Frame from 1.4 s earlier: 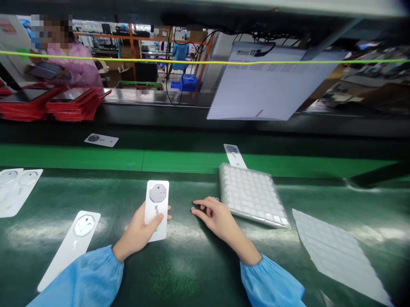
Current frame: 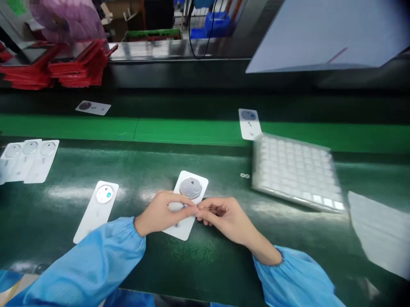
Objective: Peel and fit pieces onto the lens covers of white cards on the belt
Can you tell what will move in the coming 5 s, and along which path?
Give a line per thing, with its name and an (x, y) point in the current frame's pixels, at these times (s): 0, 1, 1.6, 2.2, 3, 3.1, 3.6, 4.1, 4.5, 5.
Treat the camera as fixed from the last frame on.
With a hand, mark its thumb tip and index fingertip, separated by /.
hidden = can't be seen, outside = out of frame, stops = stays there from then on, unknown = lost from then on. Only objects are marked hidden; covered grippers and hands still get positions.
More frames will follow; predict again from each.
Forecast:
white card with round lens cover: (186, 205) (187, 204) (186, 204) (187, 203) (187, 204) (187, 204) (194, 208) (195, 211) (197, 213) (198, 216)
small white ring piece: (197, 210) (198, 206) (197, 206) (196, 204) (197, 205) (197, 205) (203, 197) (204, 197) (205, 199) (207, 201)
left hand: (198, 209)/(198, 211) (198, 211)/(197, 212) (191, 206)/(198, 209) (194, 207)/(195, 211) (197, 208)/(197, 209) (197, 209)/(197, 210) (196, 214)/(182, 174) (195, 216)/(193, 185) (196, 219)/(195, 187) (195, 225)/(196, 188)
right hand: (194, 212)/(195, 217) (197, 208)/(196, 211) (201, 209)/(198, 210) (198, 210)/(194, 209) (199, 208)/(197, 211) (199, 209)/(197, 212) (205, 199)/(205, 204) (206, 199)/(208, 206) (207, 200)/(210, 211) (207, 203)/(217, 219)

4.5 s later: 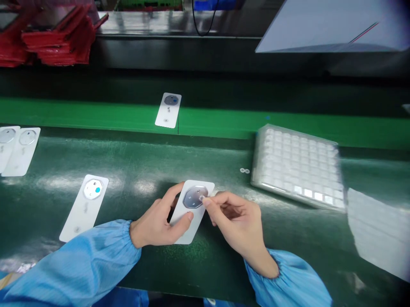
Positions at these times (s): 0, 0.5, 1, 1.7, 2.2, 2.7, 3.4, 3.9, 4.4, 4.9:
white card with round lens cover: (192, 211) (193, 215) (192, 217) (185, 201) (212, 106) (192, 106) stops
white card with round lens cover: (168, 110) (168, 110) (168, 110) (168, 110) (168, 110) (116, 97) (183, 205) (185, 209) (180, 205) (181, 201)
small blue protective film: (175, 101) (175, 101) (175, 101) (175, 101) hidden hidden (216, 195) (214, 192) outside hidden
left hand: (190, 219)/(190, 184) (189, 225)/(192, 187) (193, 220)/(190, 184) (188, 191)/(175, 166) (194, 89)/(186, 87) (149, 78)/(147, 80) (201, 212)/(192, 189) (195, 213)/(197, 194) (200, 209)/(193, 188) (203, 208)/(190, 178)
right hand: (204, 200)/(207, 211) (203, 203)/(213, 220) (201, 211)/(201, 208) (205, 192)/(200, 209) (219, 186)/(204, 201) (217, 187)/(200, 198) (204, 189)/(197, 184) (208, 188)/(199, 190) outside outside

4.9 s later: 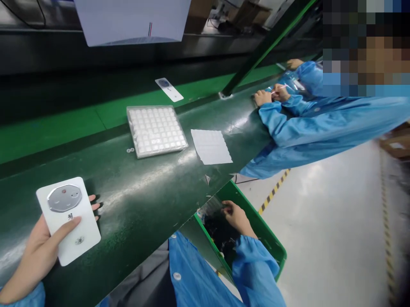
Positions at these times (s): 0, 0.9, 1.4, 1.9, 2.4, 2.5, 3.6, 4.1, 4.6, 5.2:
white card with round lens cover: (69, 220) (57, 236) (63, 230) (62, 229) (42, 228) (46, 225) (74, 226) (72, 227) (71, 227) (76, 227)
small white ring piece: (128, 151) (124, 177) (120, 195) (97, 197) (65, 200) (71, 203) (79, 203) stops
left hand: (88, 213)/(81, 191) (75, 224)/(80, 199) (76, 221)/(83, 201) (76, 221)/(82, 202) (61, 218)/(22, 200) (62, 216)/(33, 199) (78, 222)/(58, 195) (67, 222)/(74, 199) (65, 223)/(72, 199) (70, 225)/(77, 200)
right hand: (219, 205)/(222, 209) (125, 166)/(126, 157) (122, 198)/(122, 194) unknown

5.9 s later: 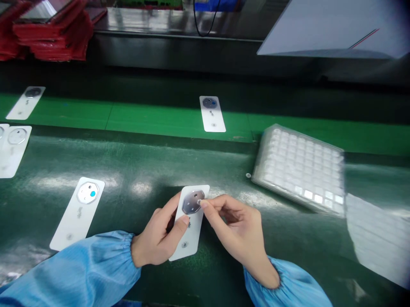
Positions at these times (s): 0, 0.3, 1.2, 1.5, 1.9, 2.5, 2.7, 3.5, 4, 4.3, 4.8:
white card with round lens cover: (190, 222) (190, 222) (187, 220) (189, 221) (189, 221) (171, 220) (177, 169) (181, 115) stops
white card with round lens cover: (212, 113) (212, 113) (212, 113) (212, 113) (212, 113) (212, 113) (212, 113) (144, 106) (196, 167) (209, 261) (196, 244)
small blue protective film: (213, 104) (213, 104) (213, 104) (213, 104) (213, 104) (213, 104) (213, 104) (182, 112) (162, 117) (187, 199) (188, 199)
left hand: (188, 218)/(195, 193) (189, 220)/(196, 194) (185, 208)/(191, 189) (186, 211)/(194, 192) (188, 211)/(195, 193) (185, 190)/(176, 183) (185, 145)/(179, 135) (151, 114)/(142, 80) (168, 128)/(159, 102) (195, 206)/(187, 198) (191, 220)/(194, 201)
right hand: (202, 202)/(202, 212) (203, 202)/(205, 215) (201, 201)/(202, 192) (200, 204)/(201, 207) (200, 203)/(201, 206) (202, 203)/(189, 211) (206, 196)/(195, 205) (209, 195)/(198, 213) (214, 196)/(196, 201) (201, 203)/(191, 194) (194, 200)/(187, 197)

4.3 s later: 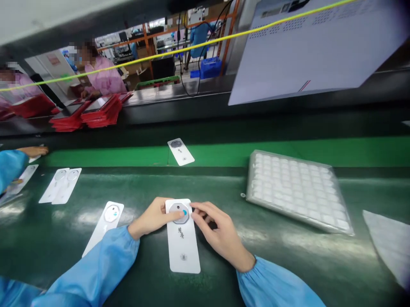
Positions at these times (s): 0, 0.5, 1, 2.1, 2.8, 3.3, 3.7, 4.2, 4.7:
white card with round lens cover: (183, 236) (179, 232) (182, 233) (183, 237) (190, 230) (193, 226) (197, 230) (189, 233) (183, 228)
small blue protective film: (184, 213) (186, 214) (188, 214) (193, 215) hidden hidden hidden hidden hidden
left hand: (188, 217)/(186, 214) (188, 230)/(192, 217) (189, 228)/(191, 206) (190, 228)/(192, 207) unknown
right hand: (193, 215)/(187, 209) (192, 216)/(187, 214) (197, 215)/(192, 218) (200, 218)/(194, 221) outside outside outside (240, 205)/(242, 192) (218, 279)/(211, 258)

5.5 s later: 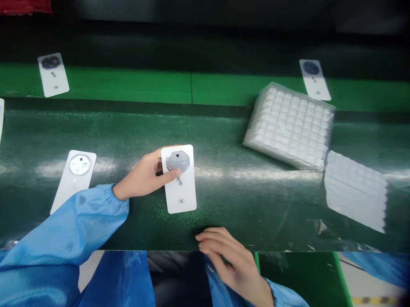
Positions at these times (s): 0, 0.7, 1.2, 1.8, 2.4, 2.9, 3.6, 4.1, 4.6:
white card with round lens cover: (179, 179) (177, 183) (178, 187) (180, 180) (180, 188) (181, 188) (183, 185) (185, 184) (177, 188)
left hand: (182, 174)/(183, 150) (185, 175)/(185, 175) (186, 171)/(185, 172) (183, 174)/(183, 151) (183, 180)/(182, 142) (184, 182)/(177, 137) (184, 182)/(178, 136) (185, 183)/(172, 135) (183, 171)/(181, 167)
right hand: (206, 246)/(198, 248) (189, 171)/(190, 168) (192, 171)/(187, 171) (189, 168)/(188, 174) (188, 168)/(189, 175) (189, 169)/(190, 178) (191, 169)/(196, 181) (192, 167)/(195, 156) (186, 174)/(180, 168)

